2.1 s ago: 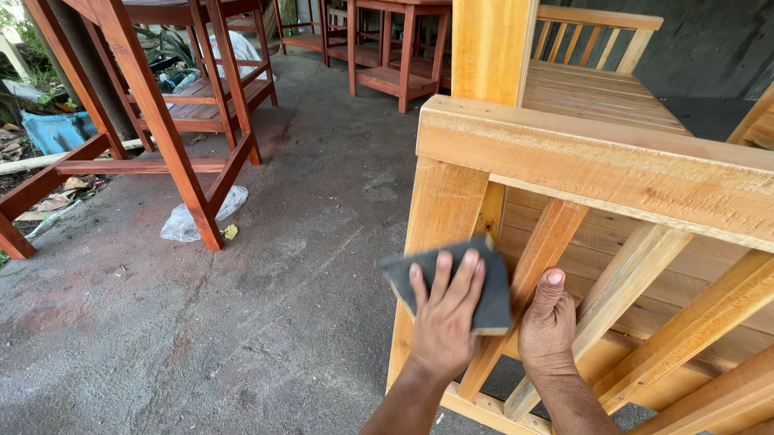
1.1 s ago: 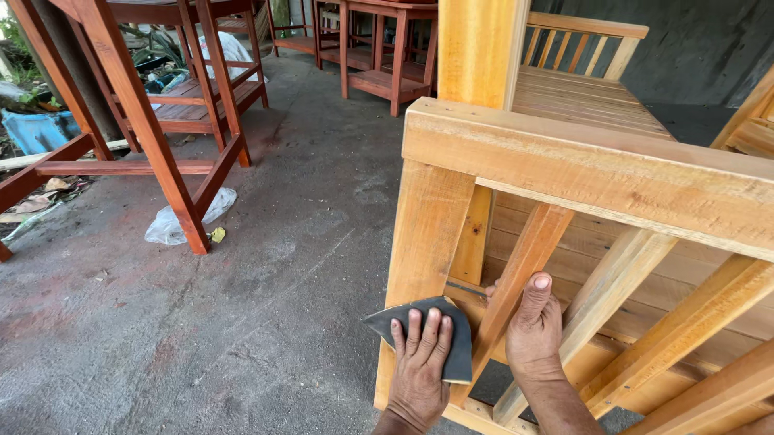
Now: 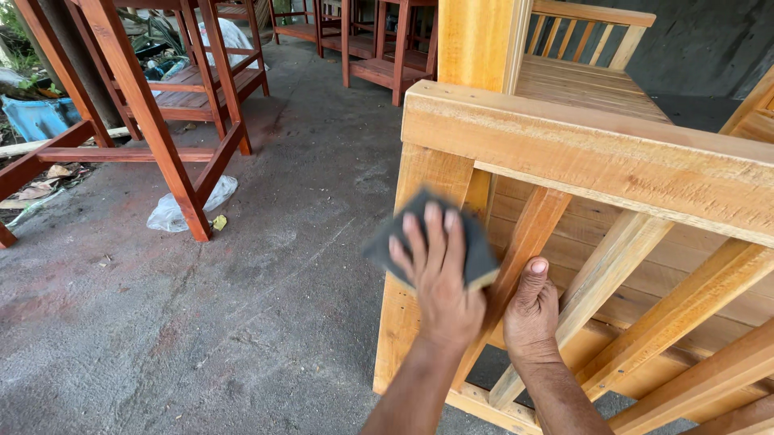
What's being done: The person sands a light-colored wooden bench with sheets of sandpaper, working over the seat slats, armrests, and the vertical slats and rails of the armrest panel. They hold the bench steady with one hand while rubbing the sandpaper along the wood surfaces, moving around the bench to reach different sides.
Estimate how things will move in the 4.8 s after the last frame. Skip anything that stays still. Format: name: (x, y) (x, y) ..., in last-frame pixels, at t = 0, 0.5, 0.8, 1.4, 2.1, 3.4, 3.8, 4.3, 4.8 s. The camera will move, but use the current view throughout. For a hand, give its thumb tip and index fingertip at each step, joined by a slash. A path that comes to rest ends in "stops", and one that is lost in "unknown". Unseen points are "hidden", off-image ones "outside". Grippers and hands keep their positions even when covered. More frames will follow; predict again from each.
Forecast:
dark gray folded sandpaper: (433, 244) (423, 219) (423, 324) (432, 303) (412, 325) (417, 320) (420, 334) (417, 341) (387, 378)
left hand: (472, 273)/(445, 229) (462, 254)/(437, 209) (479, 319)/(466, 271) (468, 317)/(455, 274) (448, 319)/(415, 286) (446, 333)/(427, 304) (441, 353)/(420, 320) (427, 352)/(404, 322) (399, 366)/(375, 348)
right hand: (540, 262)/(503, 268) (540, 258)/(505, 272) (545, 261)/(500, 269) (545, 263)/(500, 270) (535, 269)/(502, 269) (485, 283)/(525, 265) (488, 283)/(535, 263) stops

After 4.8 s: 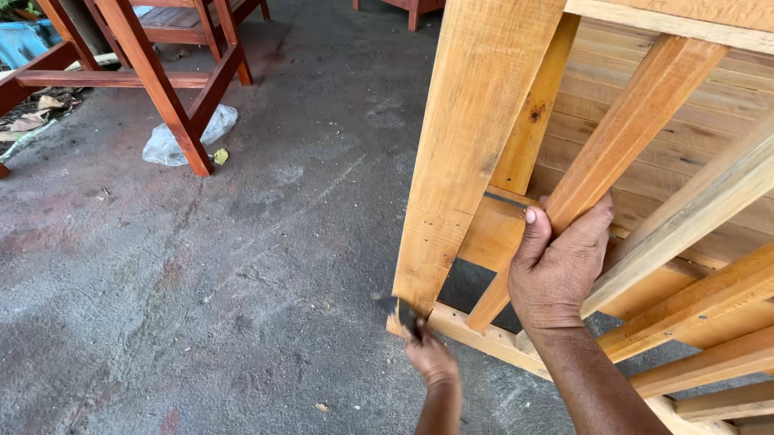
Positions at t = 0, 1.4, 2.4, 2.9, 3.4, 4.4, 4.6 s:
dark gray folded sandpaper: (404, 315) (439, 362) (436, 359) (442, 344) (430, 317) (471, 301) (465, 311)
left hand: (418, 303)/(391, 284) (409, 333)/(428, 326) (412, 334)/(417, 328) (421, 333)/(432, 327) (410, 310)/(420, 311) (448, 265)/(457, 287) (451, 268)/(458, 278)
right hand: (534, 206)/(596, 182) (533, 208)/(599, 190) (540, 207)/(604, 190) (539, 205)/(600, 189) (531, 210)/(594, 193) (529, 210)/(582, 190) (528, 212)/(582, 192)

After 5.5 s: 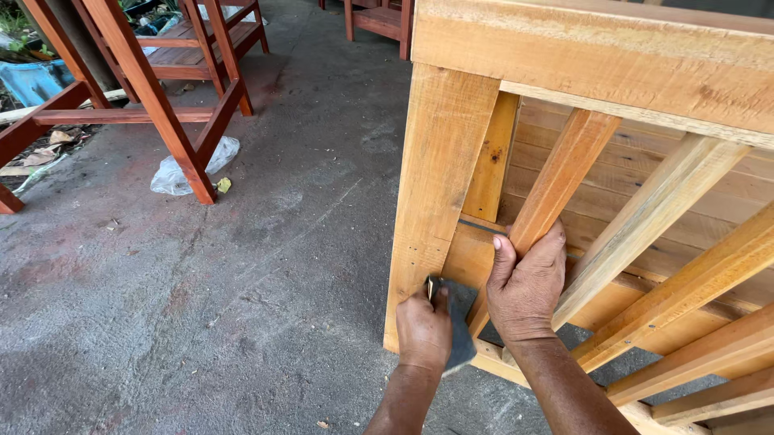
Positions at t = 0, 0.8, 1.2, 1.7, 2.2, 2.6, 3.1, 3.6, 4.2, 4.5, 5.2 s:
dark gray folded sandpaper: (451, 320) (459, 291) (461, 284) (470, 241) (465, 251) (384, 260) (420, 282) (418, 298) (404, 314) (414, 321) (416, 274)
left hand: (446, 275)/(445, 287) (466, 248)/(458, 257) (463, 249)/(455, 251) (468, 203)/(461, 219) (457, 215)/(449, 233) (394, 304)/(369, 251) (446, 289)/(434, 251) (448, 291)/(420, 250) (434, 292)/(401, 264) (434, 302)/(409, 280) (436, 284)/(412, 255)
right hand: (499, 235)/(543, 215) (509, 237)/(539, 216) (509, 237)/(543, 212) (513, 237)/(539, 214) (515, 233)/(531, 222) (511, 232)/(525, 225) (513, 233)/(533, 221) (517, 234)/(527, 227) (503, 235)/(536, 219) (499, 239)/(560, 209) (503, 241)/(560, 209)

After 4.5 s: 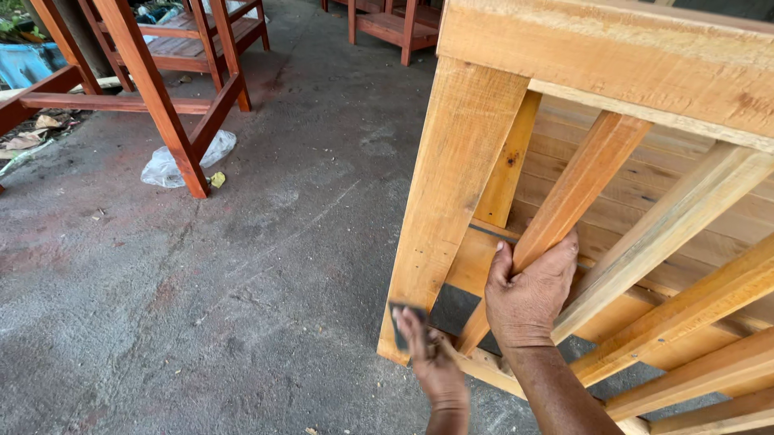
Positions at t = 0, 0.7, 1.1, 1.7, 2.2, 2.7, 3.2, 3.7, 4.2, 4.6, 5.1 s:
dark gray folded sandpaper: (410, 327) (416, 280) (378, 305) (392, 239) (484, 241) (523, 182) (514, 201) (522, 182) (534, 185) (529, 220) (525, 281)
left hand: (432, 309)/(406, 285) (435, 291)/(412, 260) (386, 304)/(365, 292) (421, 252)/(388, 231) (520, 262)/(497, 222) (534, 191)/(550, 200) (526, 191)/(538, 210) (533, 192)/(529, 183) (549, 202)/(544, 170) (566, 224)/(539, 175) (560, 301)/(543, 242)
right hand: (502, 247)/(565, 220) (505, 250)/(566, 220) (509, 252)/(562, 226) (505, 250)/(545, 231) (593, 262)/(566, 245) (612, 190)/(630, 186) (576, 212)/(584, 225) (562, 222)/(567, 241) (561, 226)/(563, 243) (558, 231)/(561, 240) (555, 229)/(559, 252)

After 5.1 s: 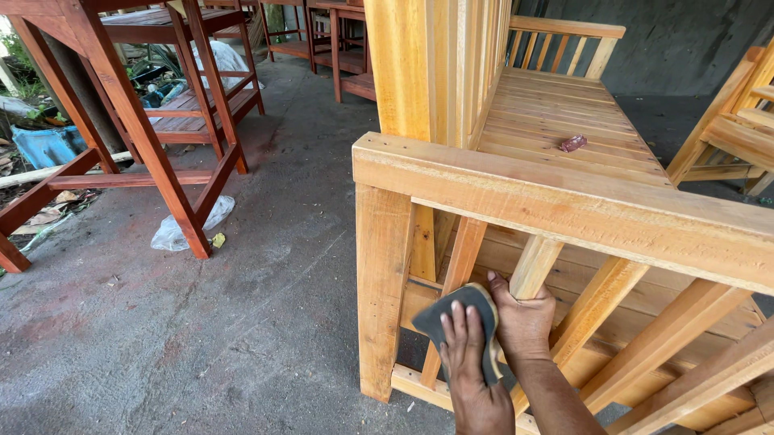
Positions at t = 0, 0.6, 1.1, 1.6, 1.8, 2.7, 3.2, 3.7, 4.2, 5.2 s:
dark gray folded sandpaper: (460, 321) (407, 321) (429, 278) (434, 295) (443, 277) (428, 280) (426, 301) (437, 284) (452, 247) (440, 289)
left hand: (487, 336)/(470, 289) (442, 339)/(419, 301) (436, 304)/(426, 271) (447, 311)/(439, 269) (469, 302)/(451, 264) (449, 303)/(439, 272) (450, 308)/(443, 284) (454, 276)/(450, 255) (455, 266)/(467, 281) (465, 281)/(450, 255)

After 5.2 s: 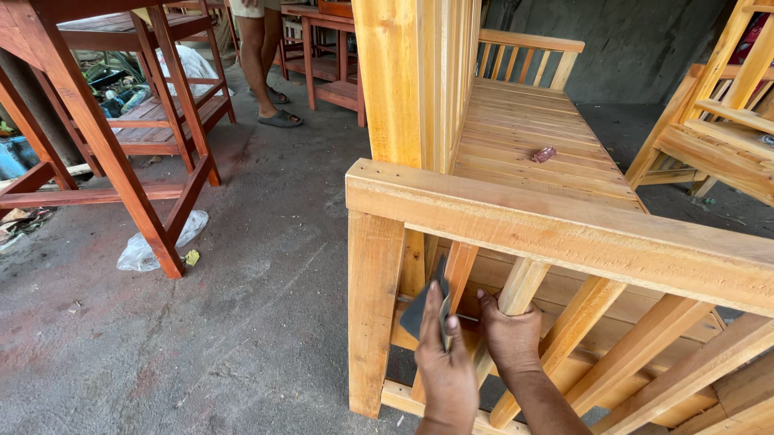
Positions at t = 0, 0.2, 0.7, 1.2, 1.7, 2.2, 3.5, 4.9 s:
dark gray folded sandpaper: (428, 304) (435, 265) (436, 256) (432, 276) (433, 266) (437, 249) (433, 283) (427, 298)
left hand: (453, 297)/(436, 270) (445, 277)/(459, 293) (443, 265)/(457, 294) (438, 265)/(455, 287) (442, 265)/(453, 293) (441, 258)/(462, 268) (471, 298)/(444, 263) (435, 282)/(442, 271)

